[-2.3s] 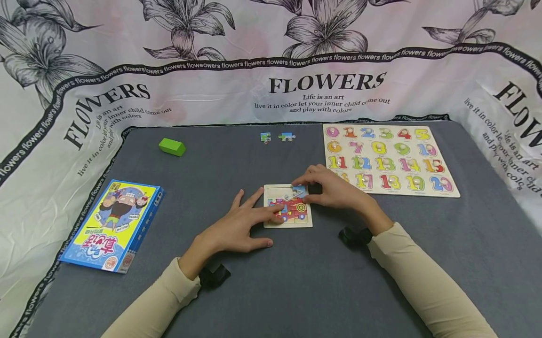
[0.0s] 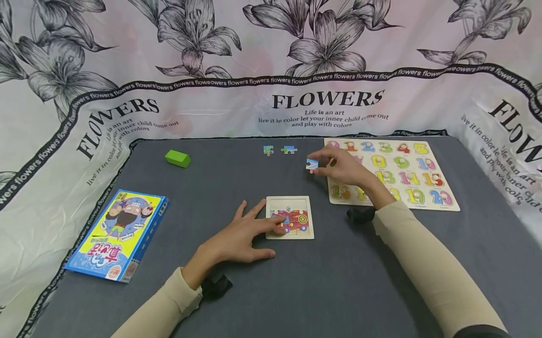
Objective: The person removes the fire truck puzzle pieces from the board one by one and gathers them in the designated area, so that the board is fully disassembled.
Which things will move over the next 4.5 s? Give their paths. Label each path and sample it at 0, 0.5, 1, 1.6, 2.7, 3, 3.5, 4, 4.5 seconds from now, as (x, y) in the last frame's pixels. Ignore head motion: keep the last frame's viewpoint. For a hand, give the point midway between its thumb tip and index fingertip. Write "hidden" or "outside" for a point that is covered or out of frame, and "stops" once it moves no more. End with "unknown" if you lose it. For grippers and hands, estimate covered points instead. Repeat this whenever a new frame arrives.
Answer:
blue puzzle piece with a red tab: (312, 164) (313, 156) (311, 152) stops
right hand: (315, 166) (315, 157) (314, 153) (315, 154) (313, 152) (314, 153) (314, 150) (316, 149) (307, 163)

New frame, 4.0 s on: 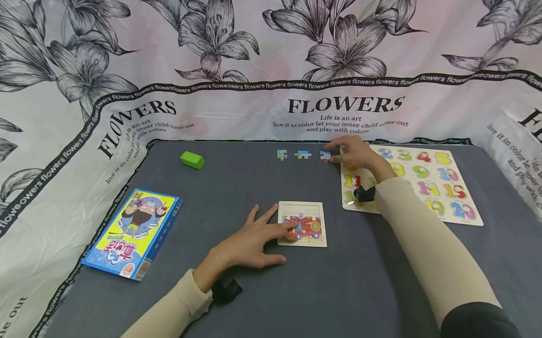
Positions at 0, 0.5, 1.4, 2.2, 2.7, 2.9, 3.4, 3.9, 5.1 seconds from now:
right hand: (331, 154) (321, 168) (303, 214) (301, 216) (300, 218) stops

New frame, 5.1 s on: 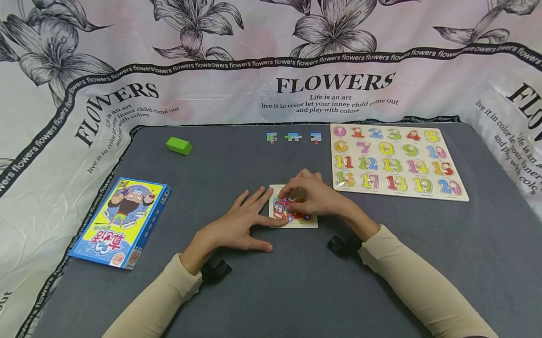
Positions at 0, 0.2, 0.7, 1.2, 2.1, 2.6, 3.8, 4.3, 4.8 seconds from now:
red and white puzzle piece: (280, 206) (280, 205) (282, 204) (283, 197) (288, 179) (282, 163) (272, 157) stops
right hand: (287, 204) (285, 205) (284, 204) (288, 198) (292, 179) (286, 163) (278, 157) stops

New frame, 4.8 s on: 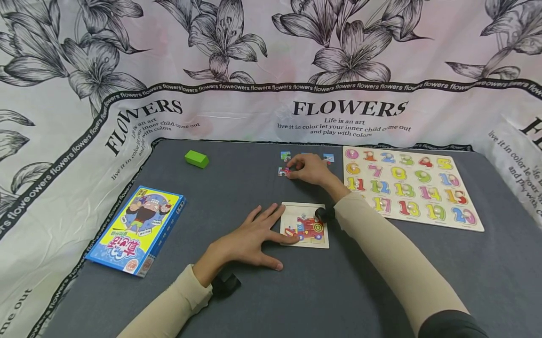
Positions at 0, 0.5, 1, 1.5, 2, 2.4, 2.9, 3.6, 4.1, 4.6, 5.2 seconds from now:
right hand: (292, 171) (291, 170) (302, 173) (310, 202) (310, 215) (310, 218) (310, 219) (310, 218) (308, 220) stops

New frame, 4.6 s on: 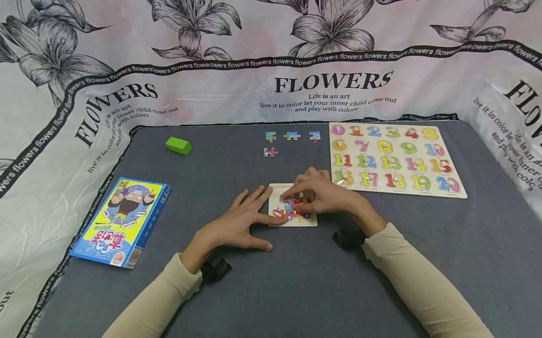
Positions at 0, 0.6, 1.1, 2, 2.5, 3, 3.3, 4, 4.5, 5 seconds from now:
red and blue puzzle piece: (292, 204) (293, 203) (292, 202) (294, 192) (294, 181) (294, 169) (293, 165) (291, 159) stops
right hand: (292, 204) (292, 203) (293, 199) (295, 188) (296, 179) (296, 168) (297, 164) (293, 158) stops

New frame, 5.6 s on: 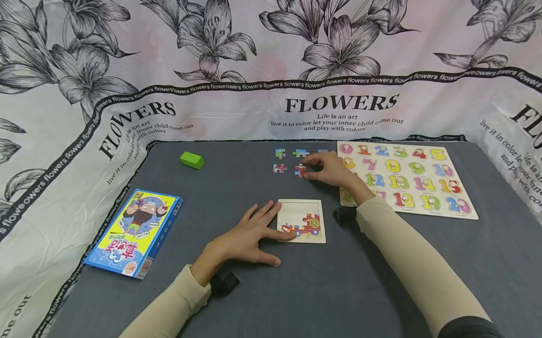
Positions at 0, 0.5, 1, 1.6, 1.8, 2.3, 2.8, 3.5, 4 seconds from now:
right hand: (308, 170) (308, 169) (308, 167) (308, 166) (308, 165) (317, 166) (323, 178) (318, 200) (315, 214)

